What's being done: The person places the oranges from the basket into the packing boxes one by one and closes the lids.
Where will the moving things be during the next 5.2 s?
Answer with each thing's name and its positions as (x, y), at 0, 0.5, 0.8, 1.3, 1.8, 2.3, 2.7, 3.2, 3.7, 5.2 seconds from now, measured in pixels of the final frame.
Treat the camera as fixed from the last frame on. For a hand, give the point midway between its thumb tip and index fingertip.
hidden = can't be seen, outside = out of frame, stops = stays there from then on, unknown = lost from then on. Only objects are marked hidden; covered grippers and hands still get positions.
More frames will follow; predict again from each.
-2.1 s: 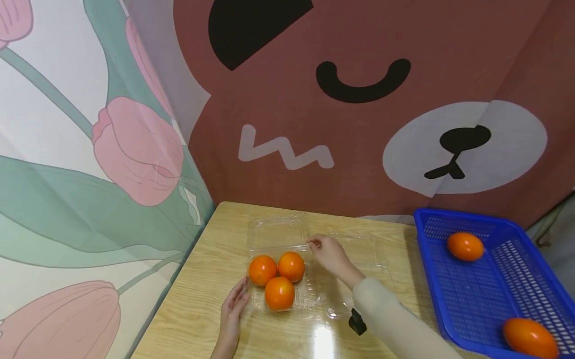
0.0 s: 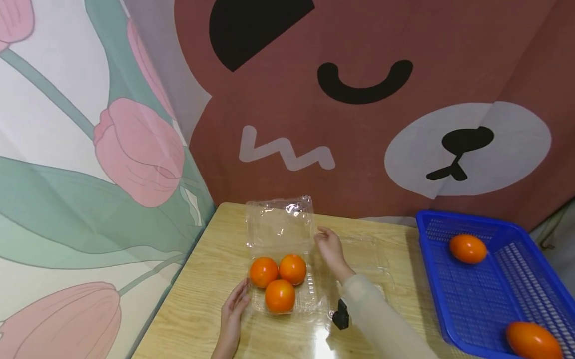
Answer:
clear plastic clamshell box: (281, 261) (281, 264) (280, 273) (282, 281) (281, 284) (283, 283) (279, 283) (266, 285) (265, 287) (267, 276)
orange: (280, 296) (280, 296) (280, 296) (280, 296) (280, 296) (280, 296) (276, 296) (263, 300) (261, 301) (263, 290)
left hand: (248, 286) (248, 285) (248, 286) (246, 289) (240, 293) (246, 302) (243, 303) (233, 310) (232, 312) (272, 316)
right hand: (320, 233) (319, 228) (319, 239) (324, 284) (325, 304) (325, 307) (320, 300) (309, 300) (308, 298) (319, 295)

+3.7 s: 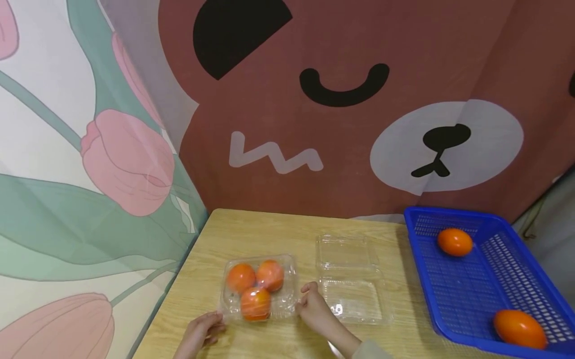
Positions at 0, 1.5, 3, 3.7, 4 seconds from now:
orange: (255, 304) (257, 292) stops
left hand: (226, 316) (266, 318) (327, 296) stops
right hand: (301, 298) (311, 294) (392, 310) (410, 301) (427, 289)

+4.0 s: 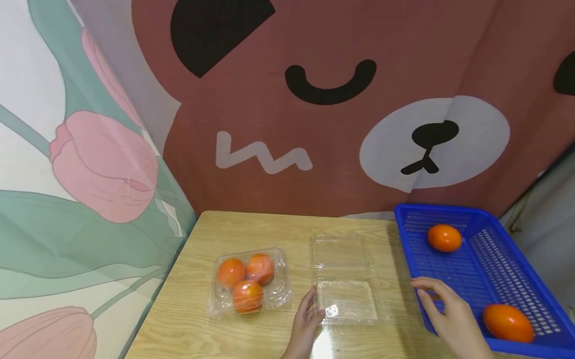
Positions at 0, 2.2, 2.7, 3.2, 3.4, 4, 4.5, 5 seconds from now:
orange: (509, 323) hidden hidden (504, 320) (502, 319) (488, 297) (459, 287) (416, 281)

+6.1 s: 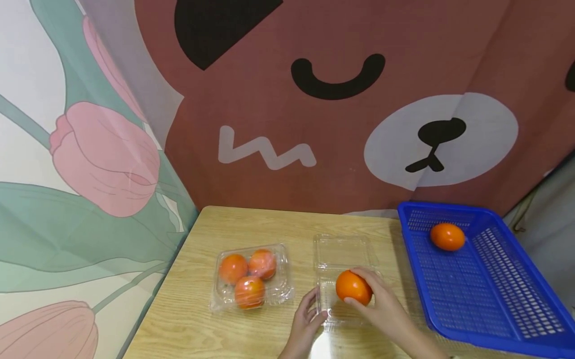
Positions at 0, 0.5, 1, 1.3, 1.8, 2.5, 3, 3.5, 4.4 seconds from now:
orange: (353, 288) (343, 296) (338, 302) stops
right hand: (349, 286) (340, 292) (334, 295) (332, 296) (332, 296) (339, 290) (359, 267) (386, 249) (424, 232)

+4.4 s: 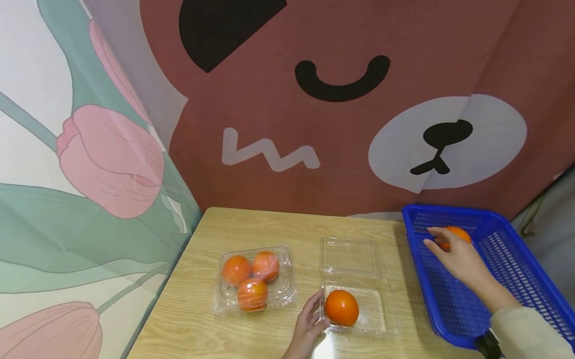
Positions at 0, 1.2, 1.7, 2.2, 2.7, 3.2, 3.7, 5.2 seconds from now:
orange: (456, 237) (453, 240) (453, 240) (448, 239) (447, 238) (456, 226) (455, 226) (400, 277)
right hand: (429, 235) (464, 235) (464, 234) (455, 236) (453, 234) (467, 222) (466, 222) (402, 275)

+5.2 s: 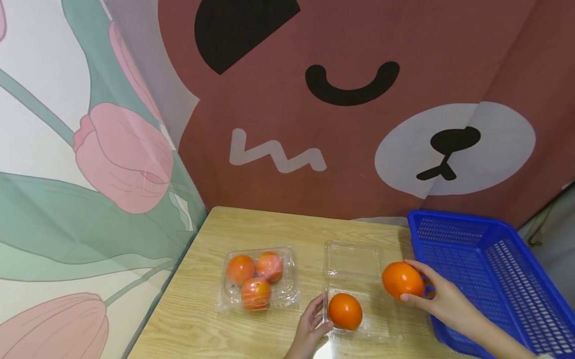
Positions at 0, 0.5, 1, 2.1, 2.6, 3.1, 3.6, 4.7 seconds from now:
orange: (403, 281) (388, 302) (381, 315) (373, 314) stops
right hand: (406, 279) (389, 302) (379, 318) (369, 314) (368, 315) (364, 289) (379, 262) (396, 262)

